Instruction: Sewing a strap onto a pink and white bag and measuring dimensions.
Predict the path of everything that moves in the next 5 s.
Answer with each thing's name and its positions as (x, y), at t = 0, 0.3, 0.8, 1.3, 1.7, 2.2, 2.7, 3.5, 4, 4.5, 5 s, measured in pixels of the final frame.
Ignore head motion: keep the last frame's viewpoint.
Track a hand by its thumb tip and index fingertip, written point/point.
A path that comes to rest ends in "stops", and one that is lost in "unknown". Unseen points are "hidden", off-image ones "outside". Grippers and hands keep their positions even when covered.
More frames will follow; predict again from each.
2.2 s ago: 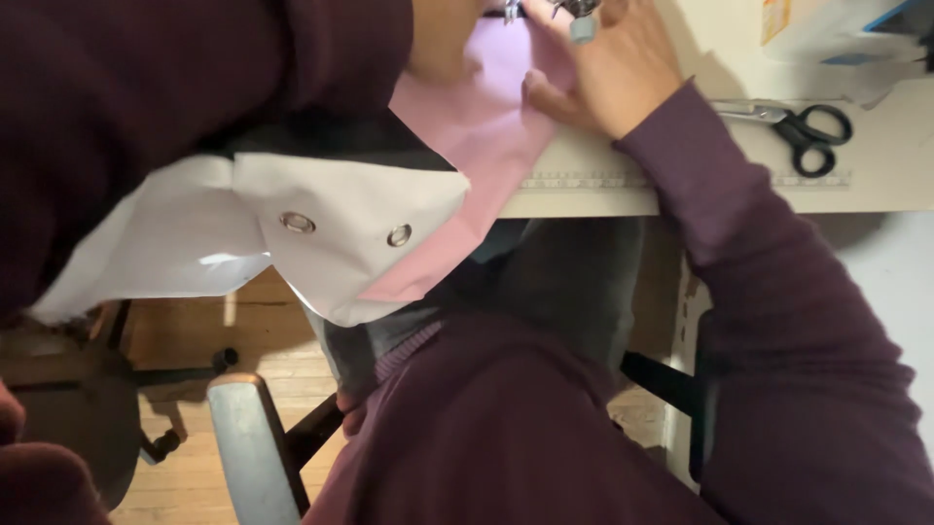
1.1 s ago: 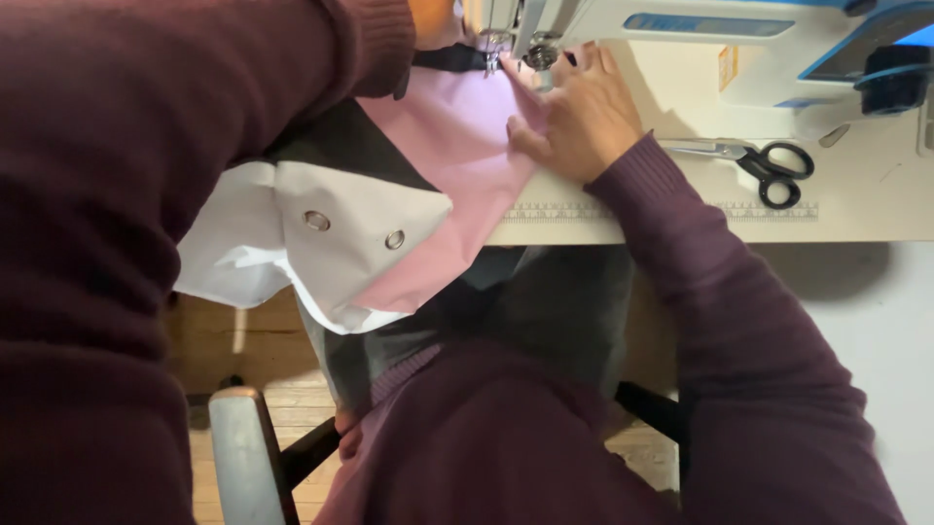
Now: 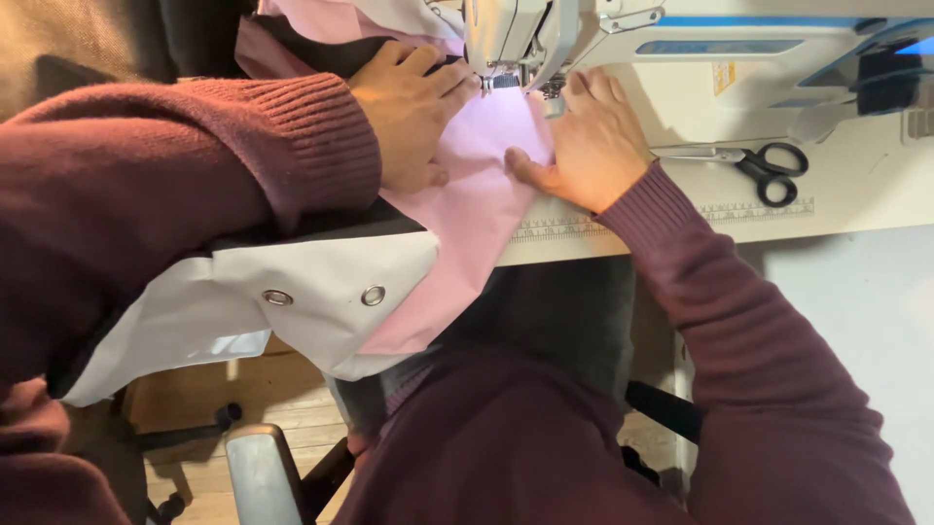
pink, white and black bag: (409, 204) (408, 208) (403, 202) (396, 199) (394, 206) (397, 215) (398, 220) (398, 226) (401, 227) (401, 224) (397, 220)
left hand: (437, 175)/(468, 80) (441, 189)/(474, 77) (440, 193)/(476, 78) (441, 192)/(477, 78) (444, 197)/(476, 82) (439, 203)/(475, 86) (442, 206)/(475, 87) (443, 210)/(476, 97) (439, 207)/(477, 90) (440, 204)/(475, 82) (439, 202)/(470, 76)
right hand: (509, 158)/(535, 101) (510, 155)/(530, 79) (739, 150)/(764, 128) (742, 176)/(790, 122) (742, 177)/(792, 121) (746, 178)/(791, 121) (745, 177)/(788, 126) (747, 176)/(789, 126) (741, 179)/(827, 115) (741, 174)/(827, 115) (745, 178)/(818, 116)

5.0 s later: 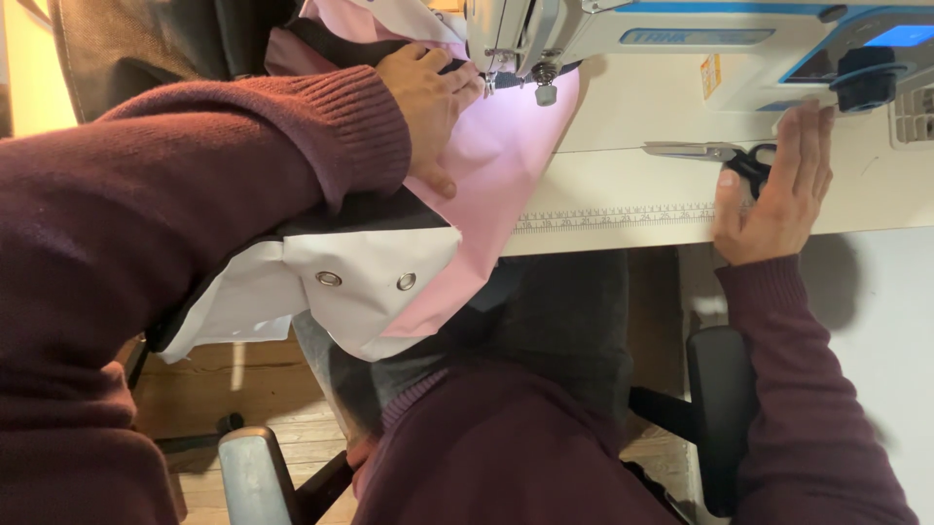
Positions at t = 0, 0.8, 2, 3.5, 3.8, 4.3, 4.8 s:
pink, white and black bag: (401, 207) (369, 147) stops
left hand: (441, 191)/(473, 74) (443, 190)/(477, 86) (448, 194)/(483, 80) (452, 192)/(486, 85) stops
right hand: (731, 171)/(796, 112) (738, 173)/(771, 122) (743, 173)/(797, 120) (753, 185)/(768, 142) (751, 184)/(778, 129) (738, 182)/(796, 124) (618, 154)/(596, 118)

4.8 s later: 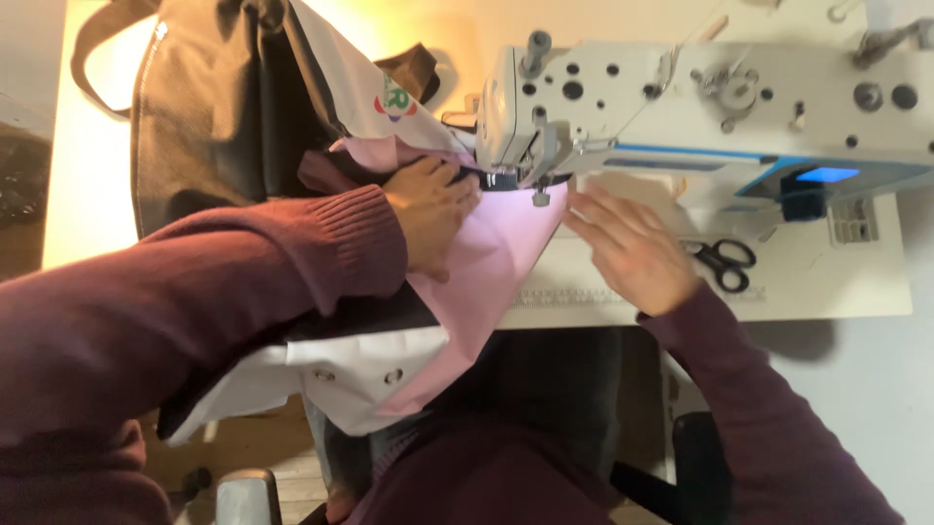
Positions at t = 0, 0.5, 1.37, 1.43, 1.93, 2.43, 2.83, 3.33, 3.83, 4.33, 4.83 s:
pink, white and black bag: (365, 233) (326, 239) (308, 247) (308, 246) (305, 193) (348, 123) (367, 136) (364, 119) (361, 113) (361, 115) (354, 118)
black webbing strap: (502, 181) (476, 192) (488, 208) (489, 209) (488, 219) (456, 222) (456, 222) (488, 242) (545, 210) (512, 214) (557, 197)
left hand: (439, 277)/(478, 185) outside (215, 409)/(204, 387) (208, 405)/(199, 387) (75, 105)/(95, 122) unknown
right hand: (591, 242)/(571, 212) (569, 232)/(546, 212) (600, 256)/(567, 224) (586, 244)/(551, 215) (534, 254)/(513, 243) (463, 270)/(456, 260) (464, 265)/(455, 249) (538, 217)/(550, 205) (567, 270)/(587, 255) (553, 180)/(559, 175) (576, 209)/(574, 190)

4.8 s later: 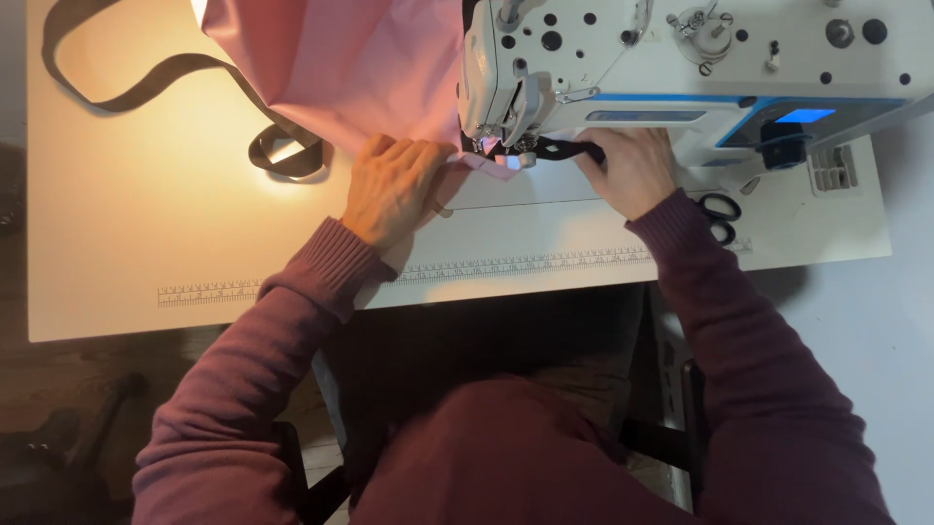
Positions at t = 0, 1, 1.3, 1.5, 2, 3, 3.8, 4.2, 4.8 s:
pink, white and black bag: (365, 70) (355, 80) (365, 81) (359, 79) (369, 91) (356, 99) (339, 89) (336, 89) (331, 85)
black webbing strap: (562, 149) (546, 186) (511, 228) (511, 228) (490, 215) (513, 200) (461, 203) (471, 219) (484, 219)
left hand: (458, 171)/(448, 158) (461, 158)/(441, 154) (466, 161)/(446, 143) (441, 167)/(427, 148) (444, 168)/(436, 139) (435, 144)/(426, 135) (431, 232)/(421, 191) (431, 188)/(440, 164) (433, 205)/(452, 170)
right hand: (580, 159)/(578, 140) (525, 198)/(539, 199) (488, 230)/(489, 218) (496, 237)/(500, 217) (466, 230)/(480, 180) (484, 208)/(517, 190) (495, 241)/(467, 180) (483, 225)/(473, 204) (465, 147)/(474, 130)

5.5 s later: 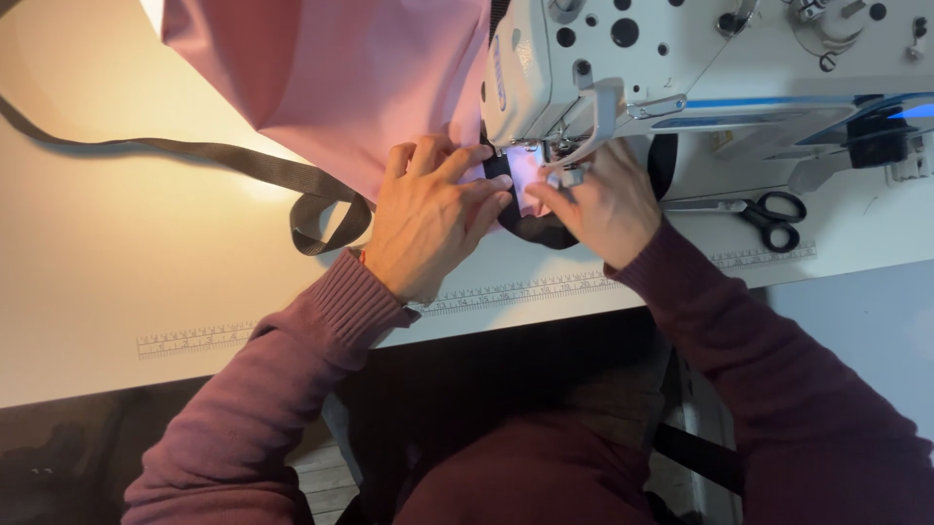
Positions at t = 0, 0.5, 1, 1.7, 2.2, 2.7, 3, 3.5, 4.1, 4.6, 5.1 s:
pink, white and black bag: (358, 85) (355, 84) (368, 86) (373, 95) (378, 99) (379, 88) (380, 84) (386, 97) (384, 96) (381, 91) (383, 83)
black webbing strap: (540, 233) (526, 269) (533, 279) (535, 276) (530, 274) (537, 287) (539, 288) (539, 291) (569, 290) stops
left hand: (504, 207)/(502, 186) (505, 223)/(503, 158) (507, 231)/(512, 168) (505, 239)/(494, 159) (503, 225)/(491, 148) (507, 232)/(494, 151) (507, 233)/(493, 151) (506, 237)/(492, 156) (504, 237)/(491, 156) (507, 233)/(494, 152) (510, 235)/(499, 150)
right hand: (535, 193)/(554, 164) (522, 251)/(529, 216) (527, 269)/(522, 223) (536, 266)/(525, 225) (539, 262)/(523, 227) (544, 264)/(528, 232) (546, 263)/(532, 233) (546, 266)/(531, 236) (738, 224)/(753, 210) (743, 234)/(779, 201) (735, 239)/(766, 194)

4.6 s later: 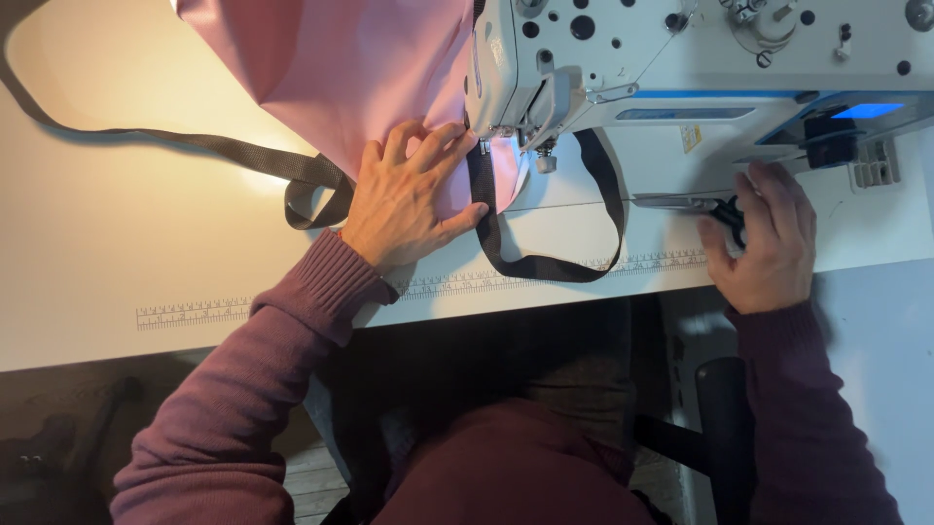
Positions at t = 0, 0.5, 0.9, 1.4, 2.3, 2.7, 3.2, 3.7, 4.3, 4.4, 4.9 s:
pink, white and black bag: (358, 73) (359, 65) (361, 72) (355, 78) (362, 88) (354, 86) (342, 87) (339, 80) stops
black webbing strap: (540, 268) (543, 264) (540, 264) (506, 256) (499, 241) (496, 222) (512, 220) (529, 221) stops
left hand: (479, 213)/(466, 135) (481, 215)/(471, 132) (480, 211)/(466, 129) (474, 204)/(456, 126) (472, 194)/(454, 110) (473, 184)/(455, 88) (477, 184)/(452, 80) (483, 181)/(455, 75) (482, 176)/(454, 72) (482, 177)/(454, 72) (482, 187)/(456, 82)
right hand: (709, 220)/(742, 188) (701, 225)/(730, 182) (696, 242)/(737, 191) (497, 272)/(501, 195) (490, 257)/(501, 185) (486, 237)/(499, 164) (524, 234)/(535, 172) (723, 228)/(760, 191) (712, 236)/(746, 198) (707, 237)/(739, 199) (709, 227)/(741, 191)

